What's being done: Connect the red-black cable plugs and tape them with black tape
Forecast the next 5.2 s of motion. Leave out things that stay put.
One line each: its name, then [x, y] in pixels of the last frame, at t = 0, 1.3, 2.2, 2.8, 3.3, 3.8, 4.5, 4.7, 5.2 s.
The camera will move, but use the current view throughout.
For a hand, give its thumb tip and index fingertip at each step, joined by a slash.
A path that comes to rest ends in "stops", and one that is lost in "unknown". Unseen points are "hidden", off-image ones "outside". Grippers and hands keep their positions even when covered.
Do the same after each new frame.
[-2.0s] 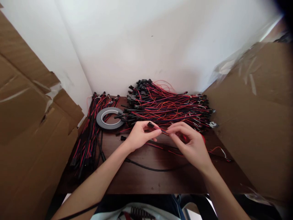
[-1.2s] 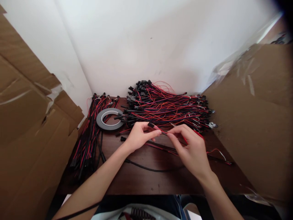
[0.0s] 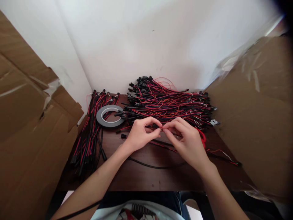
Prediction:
red-black cable with plugs: [163, 129] [163, 129] [175, 133] [170, 137] [166, 134] [169, 128] hidden hidden hidden
red-black cable with tape bands: [169, 158] [169, 158] [180, 158] [190, 156] [225, 159] outside [172, 129] [182, 125] [187, 129]
left hand: [161, 132]/[161, 128] [161, 130]/[161, 127] [156, 128]/[155, 130] [157, 134]/[156, 135] [153, 132]/[154, 133] [150, 126]/[151, 128] [157, 120]/[162, 121] [167, 129]/[168, 127] [164, 126]/[160, 136]
right hand: [165, 129]/[162, 130] [166, 130]/[163, 130] [199, 161]/[191, 157] [206, 160]/[200, 156] unknown

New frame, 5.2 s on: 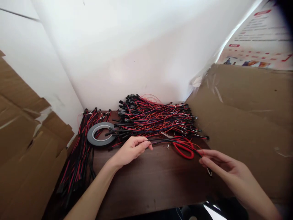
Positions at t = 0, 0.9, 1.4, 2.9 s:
red-black cable with tape bands: [174, 142] [181, 152] [188, 92] [176, 157]
left hand: [153, 141]/[151, 151] [154, 154]/[152, 153] [145, 137]/[146, 146] [161, 178]/[167, 184]

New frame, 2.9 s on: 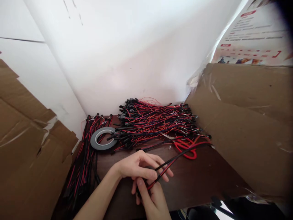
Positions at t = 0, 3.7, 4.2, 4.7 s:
red-black cable with tape bands: [176, 158] [171, 171] stops
left hand: [160, 179]/[168, 185] [148, 150]/[152, 150] [146, 151]/[152, 147] [146, 150]/[153, 145]

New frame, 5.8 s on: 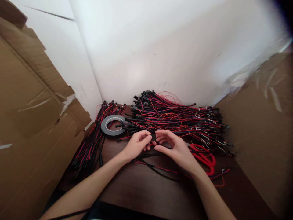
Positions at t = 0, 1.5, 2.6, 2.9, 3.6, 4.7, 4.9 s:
red-black cable with plugs: [176, 151] [170, 146] [167, 142] [167, 145] [163, 160] [165, 165] [165, 166]
small piece of black tape: [153, 136] [164, 128] [175, 127] [173, 130] [175, 152] [159, 156] [158, 157]
left hand: [156, 136]/[153, 140] [152, 140]/[154, 138] [153, 139]/[156, 138] [153, 145]/[155, 142] [137, 163]/[140, 148] [134, 162]/[138, 161] [136, 164]/[137, 163]
right hand: [154, 145]/[155, 134] [161, 141]/[165, 128] [164, 140]/[175, 127] [166, 143]/[175, 131] [169, 162]/[176, 151] [155, 163]/[159, 156] [155, 164]/[158, 158]

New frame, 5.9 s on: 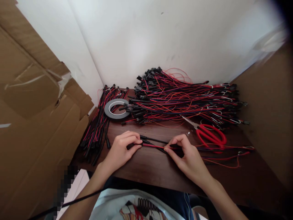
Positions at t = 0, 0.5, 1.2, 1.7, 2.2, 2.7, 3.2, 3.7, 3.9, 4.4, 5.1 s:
red-black cable with plugs: [166, 147] [167, 146] [167, 147] [169, 137] [166, 135] [165, 135] [165, 135] [165, 135] [165, 135] [165, 135] [167, 132]
small piece of black tape: [174, 145] [175, 146] [174, 147] [168, 129] [163, 127] stops
left hand: [141, 144]/[141, 146] [149, 147]/[150, 141] [159, 146]/[157, 147] [158, 134]/[158, 138] [157, 133]/[159, 137] [157, 132]/[159, 135] stops
right hand: [167, 147]/[172, 146] [168, 147]/[173, 145] [168, 146]/[173, 147] [169, 130]/[168, 128] [164, 129]/[163, 127] [163, 131]/[163, 130] [161, 131]/[162, 130] [162, 131]/[162, 130] [163, 131]/[163, 130] [163, 131]/[163, 131] [166, 130]/[167, 125]

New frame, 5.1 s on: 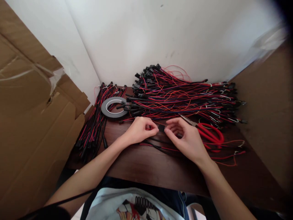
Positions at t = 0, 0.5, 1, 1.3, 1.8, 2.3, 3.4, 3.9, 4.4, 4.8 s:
left hand: [157, 130]/[158, 133] [158, 130]/[158, 132] [158, 130]/[160, 132] [158, 129]/[160, 132] [158, 129]/[160, 131] [158, 129]/[159, 131] [159, 127]/[159, 130] [158, 127]/[160, 127] [157, 126]/[160, 130] [158, 127]/[160, 130]
right hand: [165, 129]/[166, 125] [164, 132]/[164, 133] [163, 128]/[163, 130] [164, 127]/[165, 131] [164, 127]/[165, 130] [167, 129]/[170, 127] [164, 128]/[162, 128] stops

